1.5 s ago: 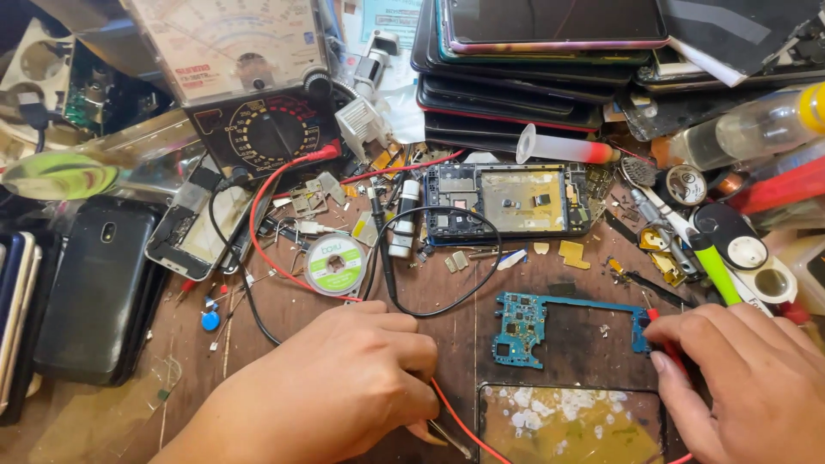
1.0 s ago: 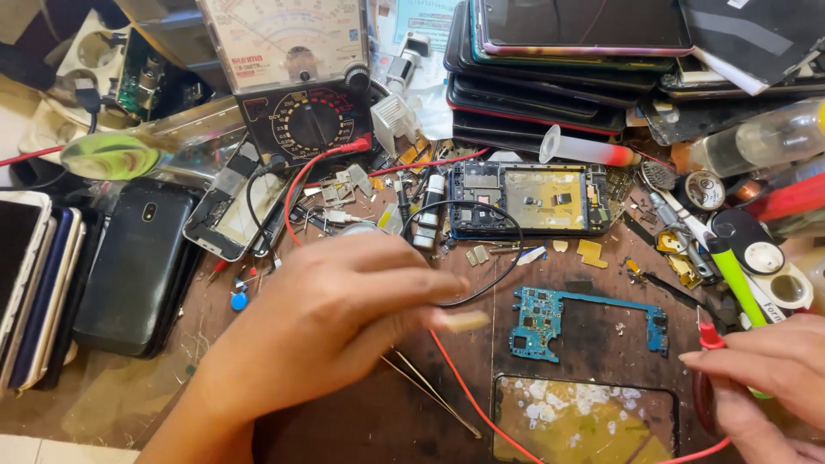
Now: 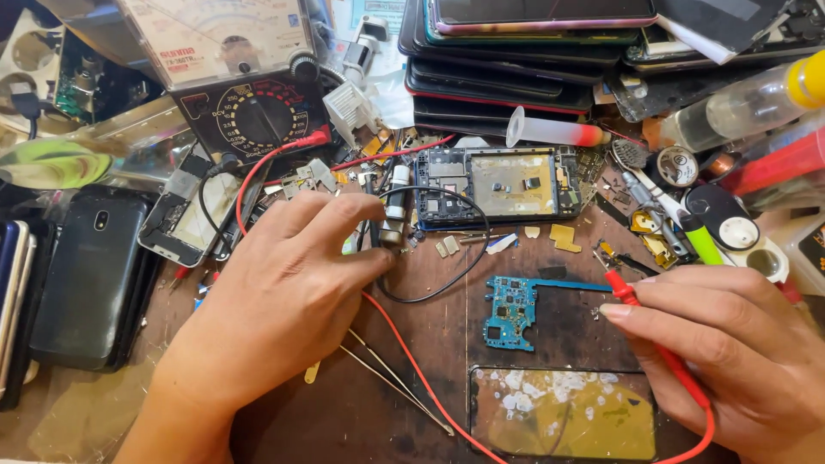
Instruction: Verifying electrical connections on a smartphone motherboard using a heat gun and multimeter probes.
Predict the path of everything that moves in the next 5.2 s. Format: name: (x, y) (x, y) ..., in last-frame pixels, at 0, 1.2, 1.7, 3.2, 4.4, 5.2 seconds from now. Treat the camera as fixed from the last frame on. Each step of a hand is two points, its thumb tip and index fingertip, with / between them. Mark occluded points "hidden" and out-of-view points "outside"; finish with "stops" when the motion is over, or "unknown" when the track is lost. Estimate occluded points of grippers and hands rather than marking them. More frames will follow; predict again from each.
red multimeter probe: (644, 325) (605, 349) (600, 339) (600, 338) (590, 338) (589, 338)
black multimeter probe: (375, 227) (406, 268) (438, 302) (455, 310) stops
left hand: (351, 262)/(375, 269) (433, 283)/(424, 254) (467, 300)/(463, 293) (479, 312)/(469, 305) stops
right hand: (626, 326)/(617, 304) (570, 351)/(558, 322) (558, 331)/(550, 317) (560, 323)/(552, 318) (553, 331)/(543, 322) (553, 330)/(538, 325)

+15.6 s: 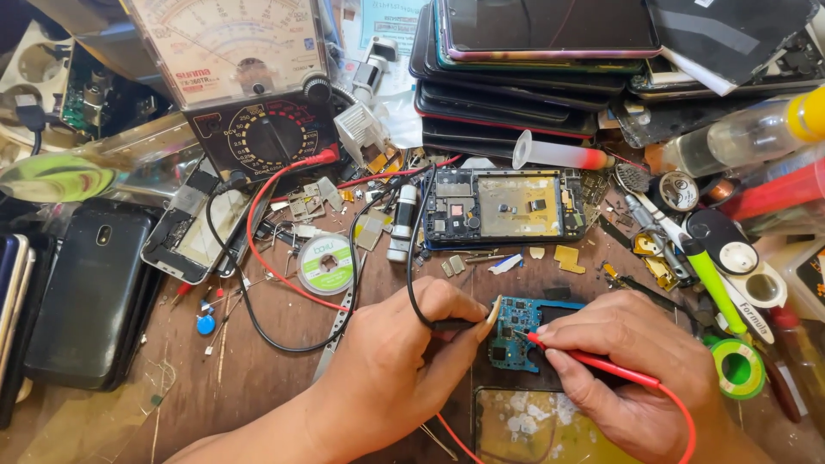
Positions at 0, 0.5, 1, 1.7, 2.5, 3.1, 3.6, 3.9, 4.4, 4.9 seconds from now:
red multimeter probe: (588, 360) (590, 361) (590, 359) (590, 360) (589, 361) (589, 361) (600, 353) (605, 349) (598, 359) (598, 357)
right hand: (553, 353)/(539, 342) (555, 353)/(540, 344) (552, 344)/(539, 337) (554, 354)/(541, 341) (552, 352)/(538, 342) (551, 346)/(539, 342) (565, 340)/(554, 333) (572, 334)/(560, 330) (563, 350)/(551, 341) (561, 347)/(552, 338)

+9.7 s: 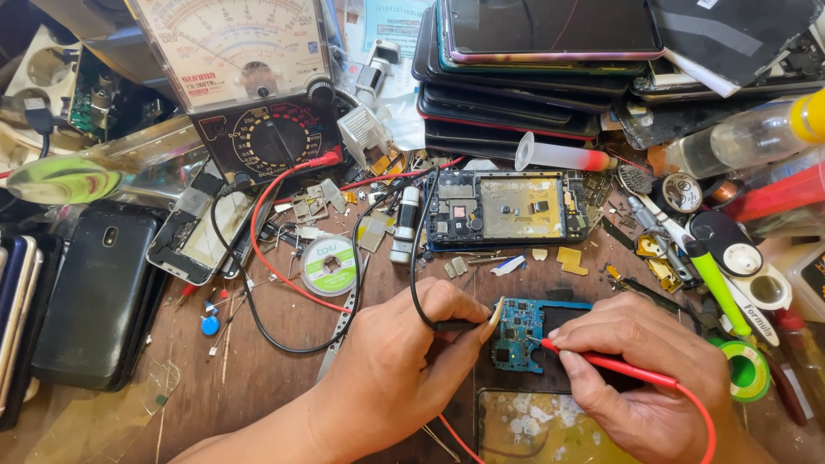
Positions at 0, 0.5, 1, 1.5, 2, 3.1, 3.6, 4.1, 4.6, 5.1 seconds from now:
right hand: (568, 353)/(555, 348) (569, 353)/(555, 347) (570, 353)/(557, 345) (575, 341)/(563, 343) (580, 346)/(575, 348) (575, 347)/(566, 348) stops

